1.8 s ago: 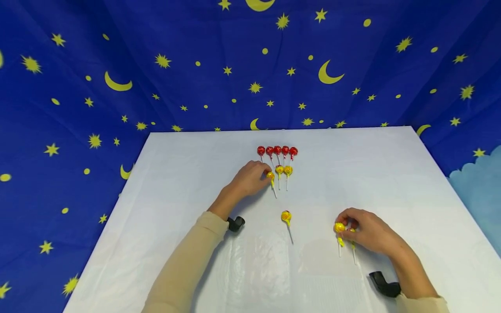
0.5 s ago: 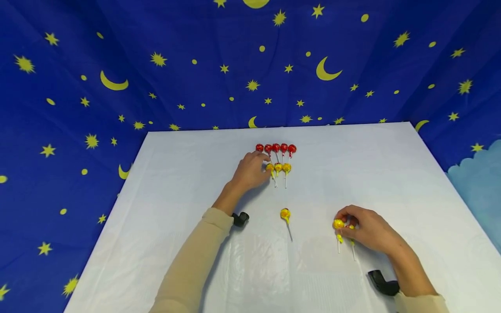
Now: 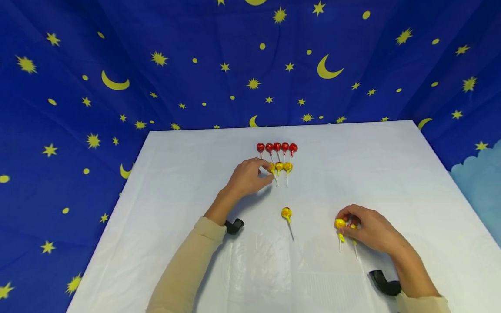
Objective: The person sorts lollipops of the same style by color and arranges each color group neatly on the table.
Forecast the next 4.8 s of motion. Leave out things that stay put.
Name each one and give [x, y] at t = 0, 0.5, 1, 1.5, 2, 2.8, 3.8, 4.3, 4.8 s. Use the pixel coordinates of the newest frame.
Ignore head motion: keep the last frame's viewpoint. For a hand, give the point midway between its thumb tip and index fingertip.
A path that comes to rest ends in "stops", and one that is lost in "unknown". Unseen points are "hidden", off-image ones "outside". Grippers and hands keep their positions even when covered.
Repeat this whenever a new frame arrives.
yellow lollipop: [340, 227] [339, 225] [338, 225] [338, 225] [338, 225] [336, 217] [316, 187] [310, 182] [301, 174]
left hand: [270, 173] [274, 190] [283, 212] stops
right hand: [338, 226] [336, 225] [336, 224] [336, 225] [335, 224] [335, 212] [316, 185] [309, 180] [301, 172]

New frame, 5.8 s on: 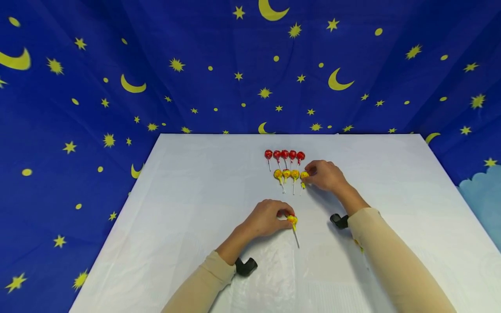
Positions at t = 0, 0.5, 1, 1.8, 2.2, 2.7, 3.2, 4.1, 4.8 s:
yellow lollipop: [294, 222] [293, 222] [294, 223] [294, 222] [293, 222] [293, 222] [292, 221] [285, 209] [270, 189]
left hand: [292, 223] [293, 222] [292, 222] [292, 222] [292, 222] [291, 222] [291, 221] [282, 208] [268, 189]
right hand: [303, 176] [308, 175] [323, 182] [346, 216] [349, 234] [351, 239] [352, 242] stops

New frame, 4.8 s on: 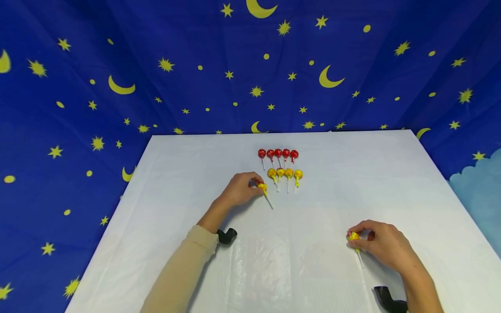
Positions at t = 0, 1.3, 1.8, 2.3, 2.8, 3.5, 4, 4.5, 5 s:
yellow lollipop: [264, 189] [264, 176] stops
yellow lollipop: [355, 239] [354, 239] [353, 238] [352, 239] [350, 230] [334, 203] [325, 188] [315, 181] [309, 177]
left hand: [262, 188] [262, 175] stops
right hand: [348, 239] [346, 239] [346, 240] [346, 239] [344, 228] [331, 201] [322, 187] [312, 180] [306, 176]

